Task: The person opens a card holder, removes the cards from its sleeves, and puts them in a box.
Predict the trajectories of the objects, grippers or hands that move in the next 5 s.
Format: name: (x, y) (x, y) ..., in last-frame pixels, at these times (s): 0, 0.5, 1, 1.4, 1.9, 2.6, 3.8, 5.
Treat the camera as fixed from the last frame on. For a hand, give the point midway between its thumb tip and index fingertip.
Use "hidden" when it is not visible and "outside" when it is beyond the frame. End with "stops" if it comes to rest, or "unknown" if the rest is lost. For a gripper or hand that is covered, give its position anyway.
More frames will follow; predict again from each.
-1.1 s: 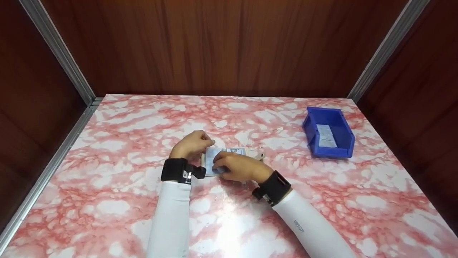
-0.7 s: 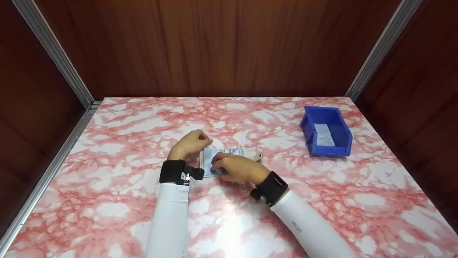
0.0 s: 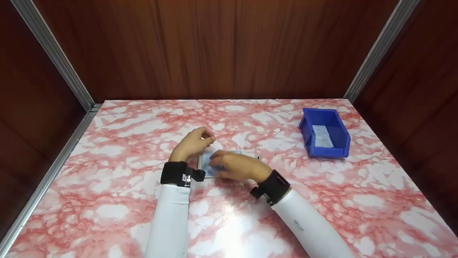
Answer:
white and blue printed card: (231, 157) (231, 157) (230, 162) (229, 163) (229, 162) (226, 162) (221, 161) (221, 161)
left hand: (218, 136) (228, 148) (225, 157) stops
right hand: (218, 167) (243, 157) (242, 163) (239, 162) (237, 162) (234, 163) stops

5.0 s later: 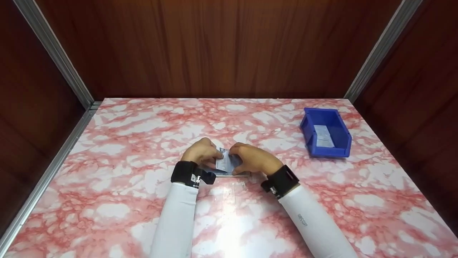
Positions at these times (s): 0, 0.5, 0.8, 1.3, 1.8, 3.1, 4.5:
white and blue printed card: (224, 160) (223, 158) (217, 155) (214, 148) (224, 130) (236, 131) hidden
left hand: (225, 155) (225, 155) (219, 151) (217, 142) (228, 123) (233, 127) unknown
right hand: (234, 163) (234, 164) (235, 164) (239, 160) (240, 130) (246, 125) unknown

